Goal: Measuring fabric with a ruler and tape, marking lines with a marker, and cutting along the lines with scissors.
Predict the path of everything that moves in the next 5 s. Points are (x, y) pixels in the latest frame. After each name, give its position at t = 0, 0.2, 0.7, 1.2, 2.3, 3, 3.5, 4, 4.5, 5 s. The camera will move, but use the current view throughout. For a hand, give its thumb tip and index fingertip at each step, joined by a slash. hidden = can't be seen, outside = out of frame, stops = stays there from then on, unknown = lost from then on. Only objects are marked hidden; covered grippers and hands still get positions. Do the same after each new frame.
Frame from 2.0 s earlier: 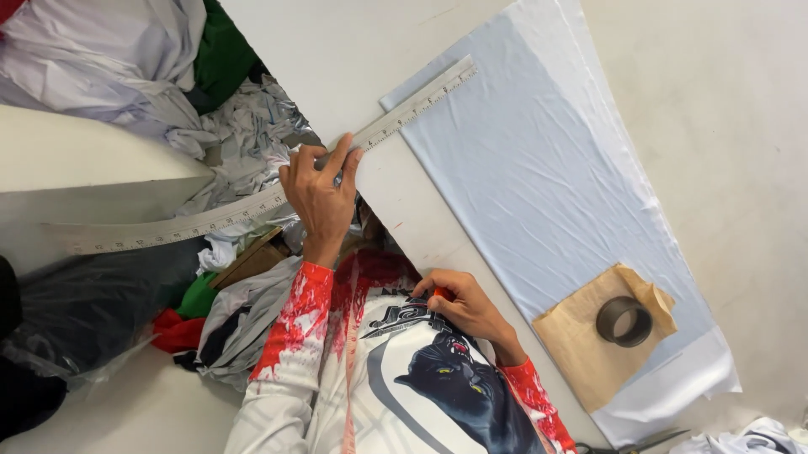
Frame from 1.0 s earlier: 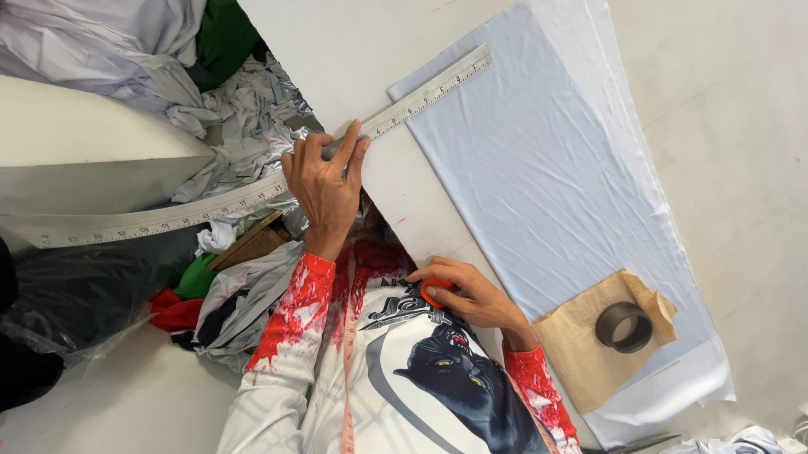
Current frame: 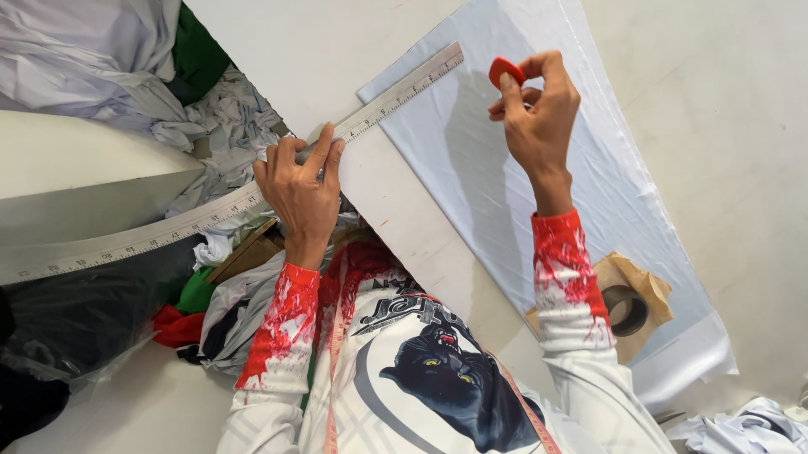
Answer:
curved metal ruler: (240, 202) (238, 203) (241, 199) (244, 199) (323, 71) (347, 62) (320, 183) (413, 265) (412, 283) (385, 301)
red tailor's chalk: (505, 73) (487, 52) (479, 53) (471, 58) (473, 56) (493, 59) (427, 293) (448, 340) (457, 347) (455, 348)
left hand: (341, 143)/(329, 126) (339, 142)/(329, 125) (340, 139)/(329, 123) (340, 137)/(328, 123) (457, 31)/(424, 14) (460, 42)/(433, 25) (391, 147)/(401, 104) (438, 243)/(440, 224) (458, 258)/(445, 244) (450, 264)/(436, 255)
right hand: (504, 76)/(518, 78) (487, 54)/(499, 56) (481, 53)/(490, 47) (476, 58)/(481, 67) (477, 60)/(481, 47) (497, 65)/(489, 54) (430, 295)/(429, 279) (443, 341)/(442, 330) (455, 349)/(453, 341) (453, 349)/(450, 341)

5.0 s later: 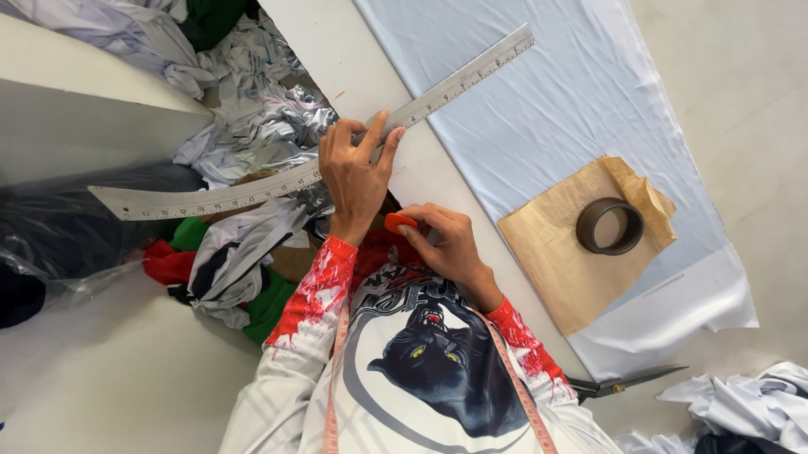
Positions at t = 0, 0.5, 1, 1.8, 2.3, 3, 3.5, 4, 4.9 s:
curved metal ruler: (326, 165) (320, 169) (320, 171) (376, 196) (384, 219) (389, 217) (380, 220) (381, 222) (373, 226)
red tailor's chalk: (400, 223) (401, 222) (401, 223) (422, 265) (437, 266) (437, 264) (441, 268) (528, 215) (586, 103)
left hand: (401, 129)/(387, 116) (404, 128)/(390, 116) (404, 128)/(390, 115) (434, 163)/(420, 149) (448, 188)/(438, 174) stops
right hand: (398, 226)/(394, 214) (400, 224)/(397, 214) (399, 225)/(396, 214) (414, 263)/(413, 255) (431, 265)/(427, 258) (433, 263)/(429, 256) (438, 266)/(433, 258) (525, 219)/(531, 201) (585, 107)/(589, 94)

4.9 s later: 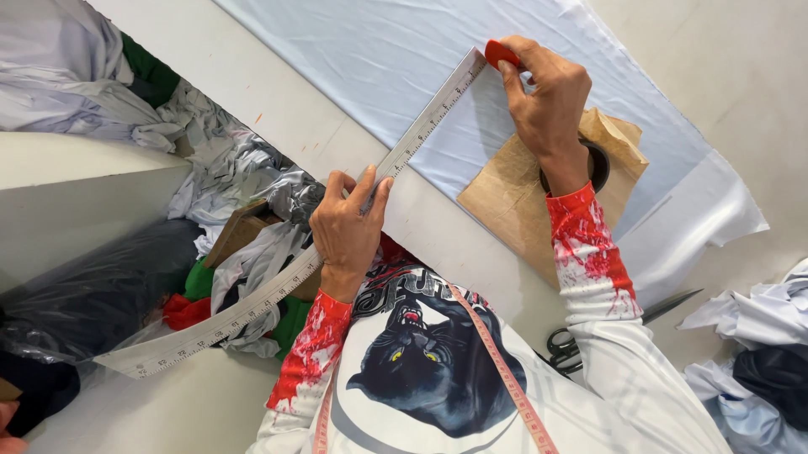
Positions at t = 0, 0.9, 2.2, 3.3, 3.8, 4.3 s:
curved metal ruler: (324, 243) (367, 91) (382, 121) (530, 105) (532, 94) (538, 100)
red tailor's chalk: (501, 54) (488, 53) (436, 252) (663, 184) (680, 169) (672, 177)
left hand: (388, 180)/(374, 170) (466, 22)/outside (409, 96)/(390, 121) (484, 49)/(474, 81) (503, 71)/(479, 56) (500, 109)/(482, 63)
right hand: (502, 59)/(500, 45) (494, 57)/(496, 66) (395, 258)/(394, 233) (635, 181)/(640, 147) (642, 157)/(659, 129) (651, 148)/(654, 135)

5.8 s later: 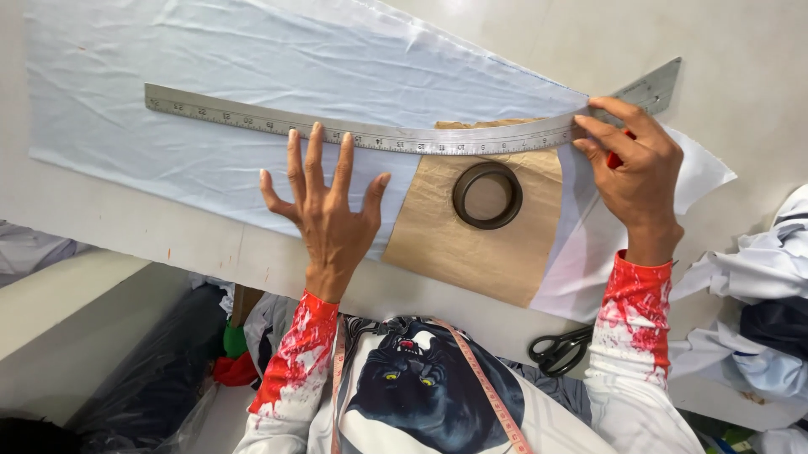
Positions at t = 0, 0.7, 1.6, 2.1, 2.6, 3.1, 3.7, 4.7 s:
curved metal ruler: (423, 141) (450, 140) (460, 141) (454, 139) (451, 137) (458, 138) (459, 150) (137, 332)
red tailor's chalk: (615, 158) (594, 163) (608, 160) (609, 156) (610, 158) (612, 155) (654, 169) (365, 376)
left hand: (386, 170)/(351, 136) (403, 190)/(369, 146) (405, 188)/(374, 146) (408, 187)/(375, 143) (407, 183)/(376, 139) (404, 190)/(376, 151) (330, 237)/(330, 203) (86, 390)/(88, 334)
right hand: (579, 129)/(579, 118) (557, 138)/(564, 119) (569, 131)/(574, 118) (570, 128)/(575, 115) (571, 129)/(577, 115) (576, 133)/(577, 104) (608, 161)/(627, 145) (332, 392)/(341, 359)

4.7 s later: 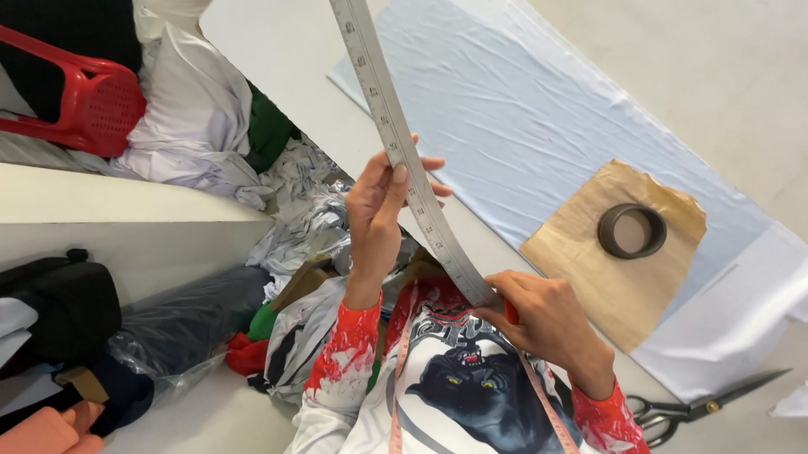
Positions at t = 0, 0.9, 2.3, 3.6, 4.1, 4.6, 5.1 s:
curved metal ruler: (407, 170) (423, 217) (406, 235) (407, 242) (404, 242) (397, 249) (394, 255)
red tailor's chalk: (511, 310) (544, 301) (564, 275) (538, 264) (571, 225) (575, 135) (565, 132)
left hand: (404, 167)/(416, 138) (436, 204)/(429, 218) (448, 217)/(444, 199) (448, 217)/(443, 201) (447, 218)/(442, 202) (444, 226)/(440, 203) (446, 225)/(441, 204)
right hand: (475, 313)/(490, 291) (512, 293)/(515, 287) (530, 268)/(534, 261) (537, 262)/(521, 237) (563, 230)/(560, 219) (571, 144)/(580, 124) (562, 140)/(571, 122)

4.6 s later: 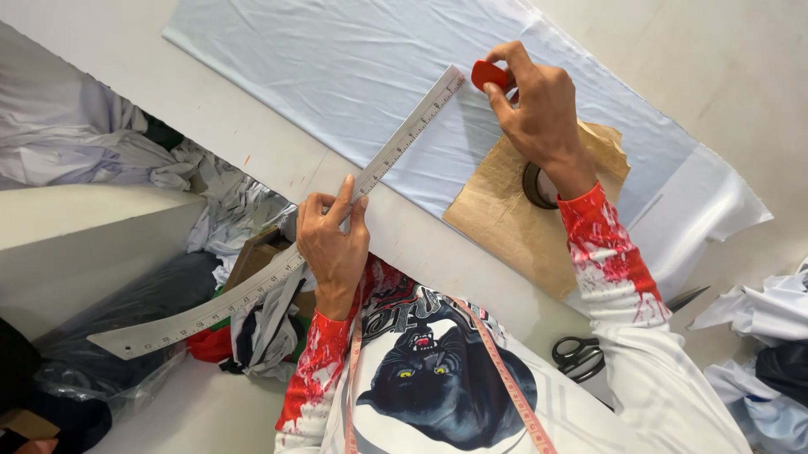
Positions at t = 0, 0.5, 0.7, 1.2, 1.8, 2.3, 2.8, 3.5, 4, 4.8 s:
curved metal ruler: (312, 240) (309, 247) (305, 253) (231, 213) (154, 228) (499, 113) (502, 96) (504, 93) (497, 92) (497, 92)
red tailor's chalk: (490, 76) (479, 71) (467, 72) hidden hidden hidden hidden hidden hidden hidden
left hand: (363, 201)/(351, 177) (364, 201)/(352, 179) (365, 203)/(353, 181) (259, 183)/(219, 160) outside (436, 72)/(435, 90) (448, 65)/(441, 76) (500, 109)/(499, 87) (597, 148)/(605, 141) (546, 130)/(559, 102)
right hand: (488, 86)/(493, 61) (478, 81)/(483, 59) (485, 81)/(476, 77) (460, 242)/(457, 247) (438, 313)/(434, 279) (649, 182)/(639, 144) (645, 157)/(641, 127) (645, 131)/(647, 113) (631, 117)/(640, 119) (638, 113)/(646, 117)

